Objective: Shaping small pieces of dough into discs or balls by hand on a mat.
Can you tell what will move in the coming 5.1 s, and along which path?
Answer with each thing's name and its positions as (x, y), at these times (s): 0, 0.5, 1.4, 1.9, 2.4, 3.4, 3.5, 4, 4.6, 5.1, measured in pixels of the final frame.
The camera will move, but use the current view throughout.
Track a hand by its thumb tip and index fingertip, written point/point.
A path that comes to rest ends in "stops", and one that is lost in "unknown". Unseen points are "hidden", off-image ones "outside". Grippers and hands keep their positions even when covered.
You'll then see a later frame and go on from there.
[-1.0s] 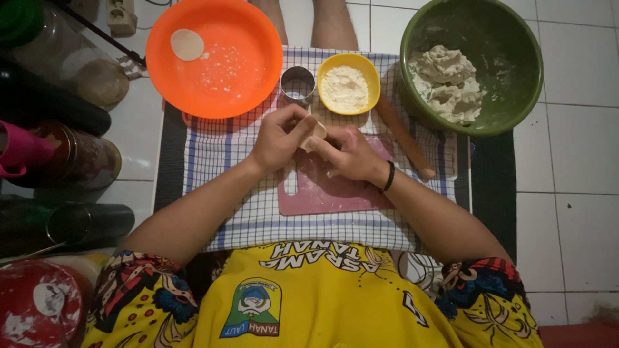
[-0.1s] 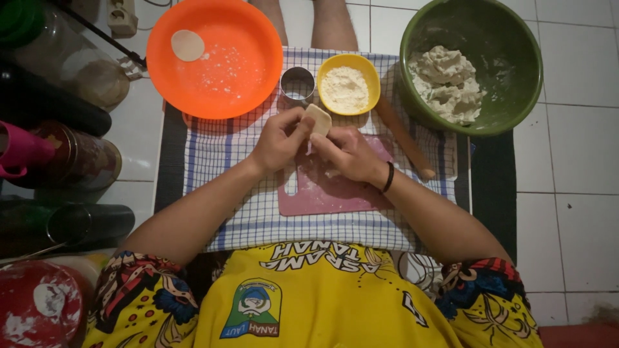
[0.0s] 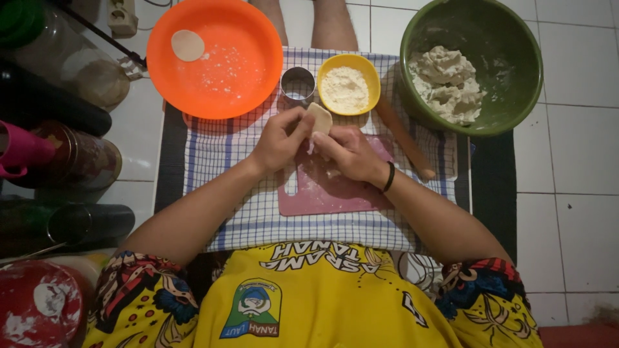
small pale piece of dough: (319, 120) (320, 121) (318, 132) (317, 131) (319, 122) (316, 121) (317, 125) (320, 127) (324, 119) (322, 126)
left hand: (314, 116)/(312, 133) (315, 120)/(317, 127) (314, 120)/(315, 135) (317, 124)/(312, 141) (317, 117)/(312, 142) (317, 121)/(322, 123) (317, 122)/(321, 124) (322, 125)/(321, 121) (323, 126)/(324, 120) (330, 131)/(320, 111)
right hand: (313, 138)/(325, 161) (311, 137)/(323, 159) (311, 143)/(324, 163) (313, 142)/(325, 161) (311, 134)/(323, 152) (309, 140)/(316, 151) (312, 136)/(315, 149) (320, 138)/(309, 124) (322, 135)/(314, 120) (318, 131)/(315, 132)

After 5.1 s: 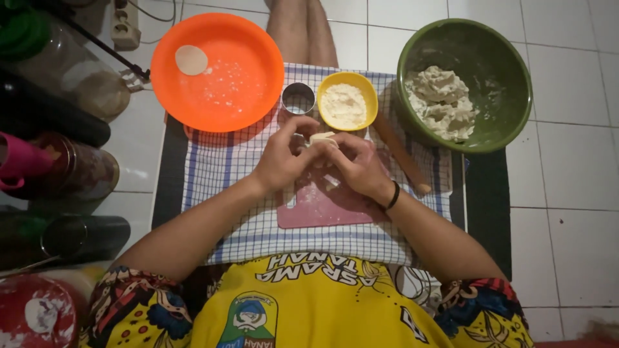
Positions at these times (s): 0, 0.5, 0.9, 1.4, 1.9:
right hand: (319, 146)/(316, 147) (328, 147)/(326, 122) (326, 146)/(324, 121) (328, 144)/(326, 125) (328, 143)/(322, 126)

